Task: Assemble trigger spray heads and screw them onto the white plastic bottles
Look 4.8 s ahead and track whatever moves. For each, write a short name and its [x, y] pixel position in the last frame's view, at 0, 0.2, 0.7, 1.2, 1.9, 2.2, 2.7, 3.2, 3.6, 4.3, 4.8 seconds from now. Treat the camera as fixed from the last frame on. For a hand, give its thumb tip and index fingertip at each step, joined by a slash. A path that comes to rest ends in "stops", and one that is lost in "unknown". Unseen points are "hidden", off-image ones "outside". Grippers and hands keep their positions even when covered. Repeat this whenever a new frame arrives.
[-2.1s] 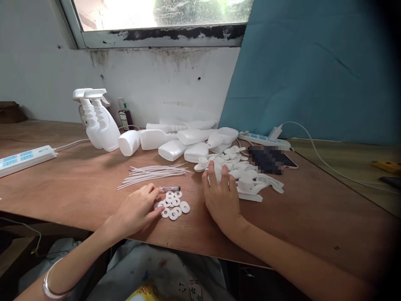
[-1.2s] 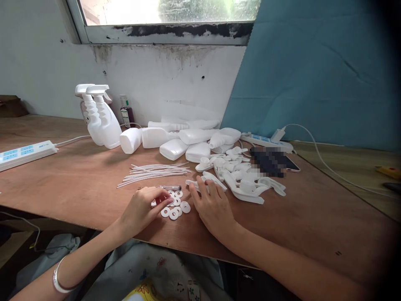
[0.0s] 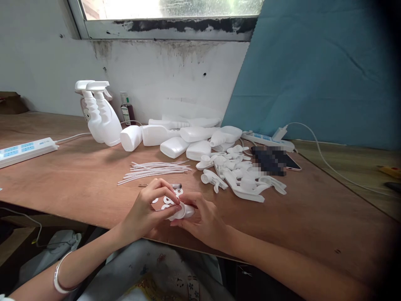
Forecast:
white trigger spray head: [180, 212] [176, 212] [175, 214] [176, 214] [177, 215] [178, 213] [176, 214] [175, 215] [173, 213] stops
thin white dip tube: hidden hidden hidden hidden hidden hidden hidden hidden hidden [155, 175] [165, 138]
left hand: [180, 206]/[178, 206] [180, 212]/[178, 209] [176, 222]/[175, 215] [175, 221]/[177, 216] [175, 220]/[178, 215] [175, 219]/[177, 215] [176, 219]/[176, 211] [176, 217]/[179, 212] [157, 186]/[161, 185] [133, 179]/[133, 184] [141, 172]/[138, 173]
right hand: [173, 222]/[181, 200] [175, 221]/[180, 206] [174, 226]/[177, 215] [175, 226]/[176, 218] [175, 224]/[180, 221] [176, 225]/[183, 209] [176, 226]/[182, 209] [177, 227]/[181, 208] [173, 228]/[177, 203] stops

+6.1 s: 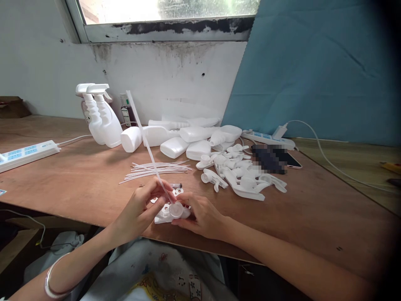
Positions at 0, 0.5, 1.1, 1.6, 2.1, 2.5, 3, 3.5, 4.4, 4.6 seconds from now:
thin white dip tube: [148, 147] [157, 147] [170, 148] [188, 146] [228, 160] [244, 177] [225, 181] [214, 185] [192, 149] [195, 152]
left hand: [167, 196]/[171, 193] [169, 197]/[174, 195] [177, 200]/[177, 199] [177, 201]/[179, 201] [179, 204]/[184, 208] [177, 204]/[182, 207] [175, 203]/[180, 208] [174, 201]/[178, 209] [177, 200]/[176, 204] [179, 202]/[176, 207]

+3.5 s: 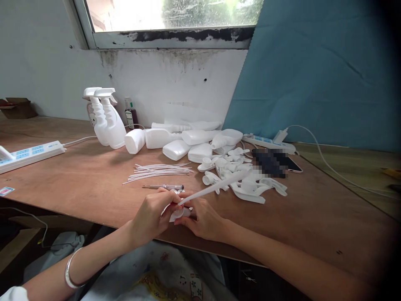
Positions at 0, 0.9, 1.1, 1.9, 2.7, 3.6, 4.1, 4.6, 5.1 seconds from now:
white trigger spray head: [180, 214] [180, 212] [178, 212] [176, 207] [181, 195] [199, 189] [197, 190] [199, 186] [202, 180]
white plastic bottle: [135, 140] [135, 140] [135, 140] [135, 140] [135, 140] [94, 153] [77, 155] [82, 155] [108, 163]
thin white dip tube: [216, 186] [195, 151] [198, 154] [181, 151] [151, 146] [160, 159] [154, 168] [158, 166] [167, 171]
left hand: [177, 201]/[181, 209] [180, 200]/[179, 204] [182, 202]/[179, 206] [181, 216]/[176, 195] [154, 170]/[150, 158] [67, 146]/[68, 153] [44, 153]/[49, 151] [49, 152]/[58, 147] unknown
right hand: [177, 219]/[178, 205] [175, 221]/[178, 198] [175, 223]/[177, 201] [178, 217]/[177, 197] [182, 202]/[185, 192] [200, 188]/[200, 184] [198, 190]/[198, 186] [197, 185]/[198, 182] [205, 178]/[202, 170]

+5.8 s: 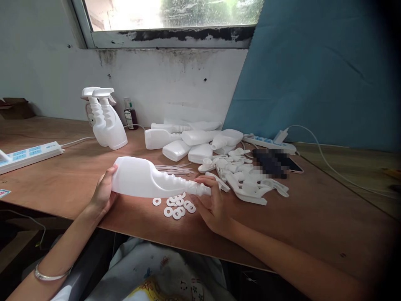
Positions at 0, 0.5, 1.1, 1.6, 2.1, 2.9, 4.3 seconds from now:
white trigger spray head: [205, 191] [204, 189] [205, 188] [205, 187] [206, 190] [205, 186] [201, 198]
white plastic bottle: [149, 179] [146, 173] [145, 172] [147, 172] [145, 174] [140, 177] [133, 182]
left hand: [118, 166]/[125, 166] [117, 168]/[120, 165] [111, 168]/[105, 168] [124, 176]/[114, 155] unknown
right hand: [195, 195]/[197, 183] [196, 191]/[201, 181] [198, 190]/[202, 179] [198, 190]/[203, 180] [197, 193]/[200, 184] [199, 187]/[200, 179] [196, 202]/[194, 196]

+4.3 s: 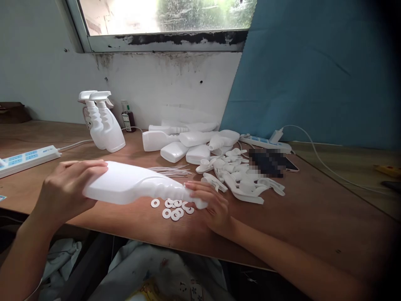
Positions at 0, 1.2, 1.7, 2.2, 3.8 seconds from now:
white trigger spray head: [198, 199] [208, 210] [100, 89] hidden hidden
white plastic bottle: [130, 184] [135, 186] [113, 143] hidden hidden
left hand: [101, 183]/[109, 170] [164, 190]/[192, 179] [130, 125]/[117, 109] unknown

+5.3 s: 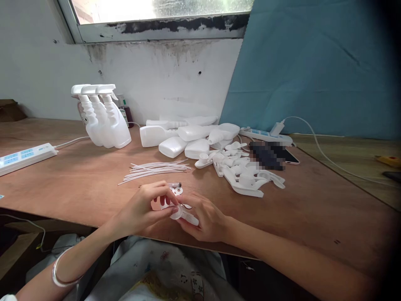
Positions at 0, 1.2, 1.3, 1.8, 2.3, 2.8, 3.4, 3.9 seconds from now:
white trigger spray head: [182, 214] [177, 213] [177, 213] [174, 212] stops
left hand: [177, 207]/[175, 207] [170, 218]/[173, 213] [170, 217]/[173, 213] [169, 213]/[172, 213] [169, 212]/[173, 214] [172, 215]/[173, 208] [168, 209]/[173, 202] [138, 178]/[136, 182]
right hand: [181, 219]/[178, 201] [179, 221]/[174, 214] [178, 220]/[174, 215] [177, 219]/[174, 217] [181, 214]/[178, 217] [181, 214]/[180, 207] stops

